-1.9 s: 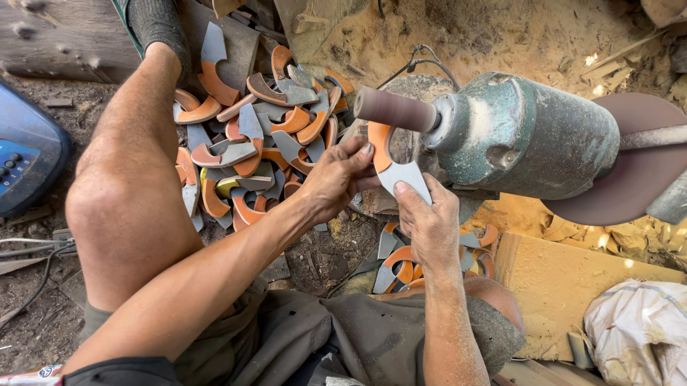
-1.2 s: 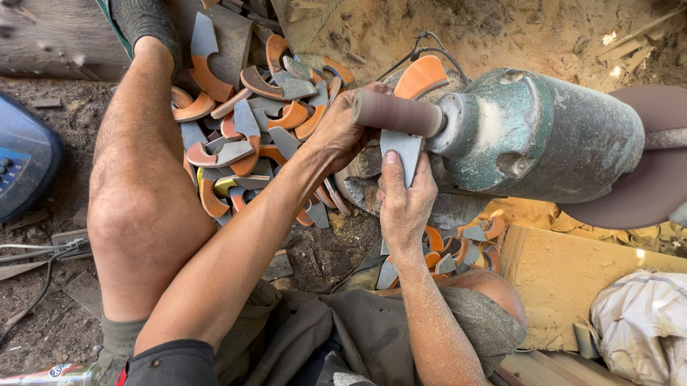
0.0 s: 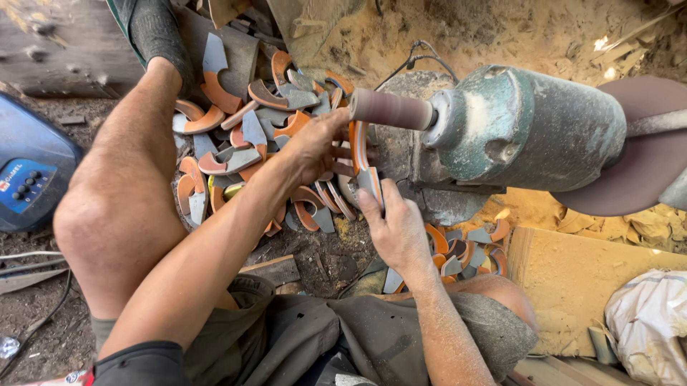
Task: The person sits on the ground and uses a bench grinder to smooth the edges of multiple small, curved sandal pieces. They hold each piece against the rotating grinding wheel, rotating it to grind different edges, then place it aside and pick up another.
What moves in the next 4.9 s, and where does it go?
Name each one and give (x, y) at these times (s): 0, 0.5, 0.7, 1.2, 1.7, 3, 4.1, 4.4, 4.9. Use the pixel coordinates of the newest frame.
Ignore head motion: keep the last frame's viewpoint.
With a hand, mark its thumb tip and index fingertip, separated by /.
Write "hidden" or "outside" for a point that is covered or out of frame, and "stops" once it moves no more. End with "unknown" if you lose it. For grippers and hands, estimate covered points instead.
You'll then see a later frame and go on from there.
orange and gray curved sandal piece: (364, 166) (374, 127) (377, 120) (373, 165) (378, 136) (374, 180) (372, 169) (366, 147) (391, 97)
left hand: (350, 109)/(364, 123) (361, 55)/(376, 54) (365, 47)/(384, 41) (373, 97)/(394, 110) (357, 64)/(371, 61) (375, 115)/(396, 128) (370, 134)/(383, 133) (362, 119)/(371, 114) (372, 107)/(381, 98)
right hand: (371, 192)/(369, 201) (390, 150)/(374, 135) (390, 142)/(373, 129) (375, 179)/(360, 174) (393, 150)/(379, 139) (372, 197)/(364, 183) (386, 165)/(360, 185) (349, 172)/(356, 182) (352, 137)/(359, 150)

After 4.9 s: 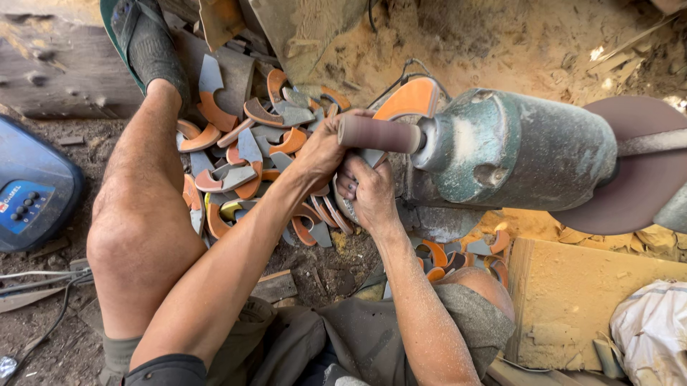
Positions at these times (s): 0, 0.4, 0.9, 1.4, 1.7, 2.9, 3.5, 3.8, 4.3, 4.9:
orange and gray curved sandal piece: (389, 116) (388, 116) (385, 123) (373, 116) (376, 116) (371, 188) (377, 153) (379, 155) (376, 165) (377, 158)
left hand: (369, 126)/(379, 116) (374, 125)/(384, 113) (364, 142)/(374, 138) (373, 142)/(377, 133) (377, 130)/(381, 122) (360, 156)/(366, 136) (376, 124)/(381, 111) (378, 125)/(380, 108) (374, 138)/(379, 130) (374, 132)/(378, 117)
right hand: (349, 158)/(356, 170) (349, 150)/(356, 164) (350, 169)/(356, 179) (369, 165)/(378, 156) (372, 162)/(376, 167) (352, 199)/(354, 204) (357, 160)/(359, 173) (358, 158)/(358, 171) (355, 170)/(358, 181) (357, 174)/(359, 186)

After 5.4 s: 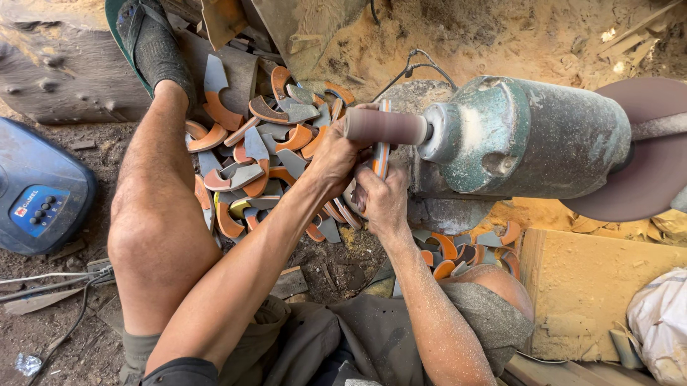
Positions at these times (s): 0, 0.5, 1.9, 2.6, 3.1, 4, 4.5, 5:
orange and gray curved sandal piece: (381, 153) (384, 185) (373, 171) (378, 146) (382, 187) (380, 177) (383, 157) (377, 186)
left hand: (378, 130)/(382, 116) (377, 167)/(388, 150) (363, 145)/(374, 130) (364, 107)/(372, 99) (378, 161)/(383, 144) (370, 125)/(379, 121) (376, 102)/(384, 93) (375, 140)/(386, 141)
right hand: (362, 172)/(361, 190) (363, 211)/(359, 227) (362, 195)/(366, 203) (361, 150)/(362, 153) (363, 196)/(362, 201) (386, 149)/(371, 149) (391, 127)/(369, 130) (382, 167)/(369, 165)

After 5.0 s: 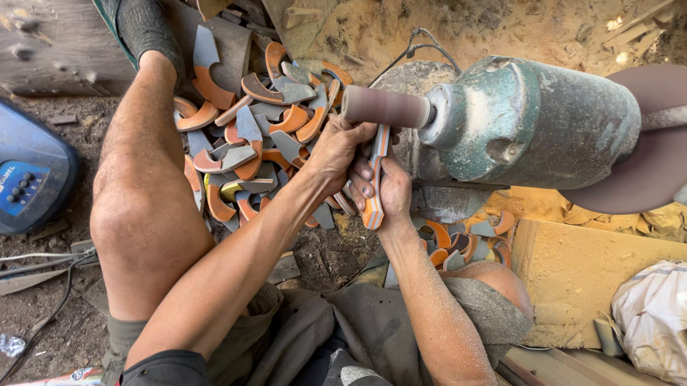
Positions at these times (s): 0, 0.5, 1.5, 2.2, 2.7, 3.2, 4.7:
orange and gray curved sandal piece: (377, 172) (378, 181) (386, 160) (372, 173) (378, 131) (373, 171) hidden
yellow and gray curved sandal piece: (245, 187) (245, 187) (245, 187) (245, 187) (245, 187) (245, 187) (330, 216)
left hand: (376, 124)/(387, 125) (377, 137)/(391, 128) (379, 111)/(392, 108) (369, 132)/(376, 116) (374, 81)/(380, 72) (377, 131)/(385, 117) (302, 231)/(293, 224)
right hand: (382, 152)/(369, 150) (391, 159)/(372, 170) (401, 134)/(385, 135) (382, 161)/(364, 168) (390, 113)/(369, 119) (384, 162)/(363, 172) (334, 230)/(314, 210)

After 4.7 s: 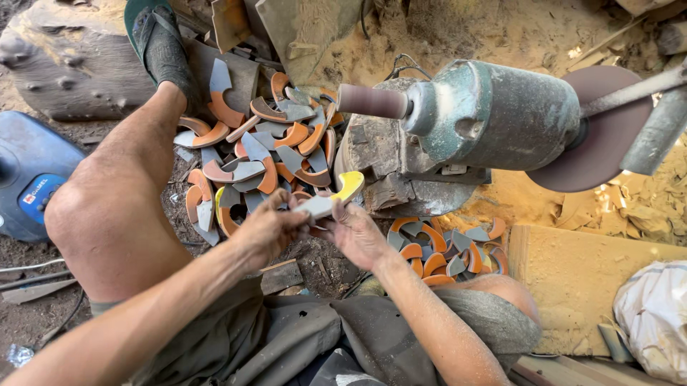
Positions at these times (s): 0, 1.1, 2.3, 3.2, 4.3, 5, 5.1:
yellow and gray curved sandal piece: (331, 200) (373, 151) (378, 121) (376, 139) (367, 150) (379, 102) (379, 102)
left hand: (305, 215)/(298, 209) (373, 128)/(385, 122) (369, 87)/(374, 92) (369, 115)/(376, 116) (371, 121)/(377, 124) (369, 68)/(378, 72) (370, 66)/(379, 71)
right hand: (333, 207)/(316, 196) (349, 168)/(349, 174) (365, 151)/(366, 160) (360, 167)/(360, 179) (332, 168)/(327, 164) (361, 131)/(356, 135) (360, 130)/(356, 136)

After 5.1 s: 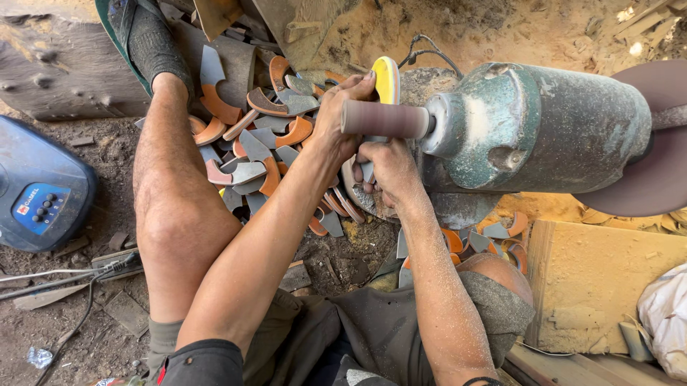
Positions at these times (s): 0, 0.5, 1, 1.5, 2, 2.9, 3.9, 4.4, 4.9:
yellow and gray curved sandal piece: (382, 121) (374, 177) (367, 193) (367, 184) (375, 144) (366, 176) (393, 183) (393, 182) (390, 161)
left hand: (370, 73)/(381, 76) (374, 132)/(380, 135) (379, 159)/(384, 148) (373, 144)/(376, 148) (363, 97)/(372, 106) (367, 128)/(375, 130) (373, 160)/(391, 133) (374, 158)/(392, 137) (376, 111)/(386, 101)
right hand: (362, 153)/(357, 160) (350, 196)/(345, 212) (320, 205)/(319, 184) (319, 199)/(316, 181) (346, 171)/(340, 164) (331, 194)/(326, 189) (412, 193)/(403, 184) (412, 189)/(403, 185) (407, 163)/(391, 178)

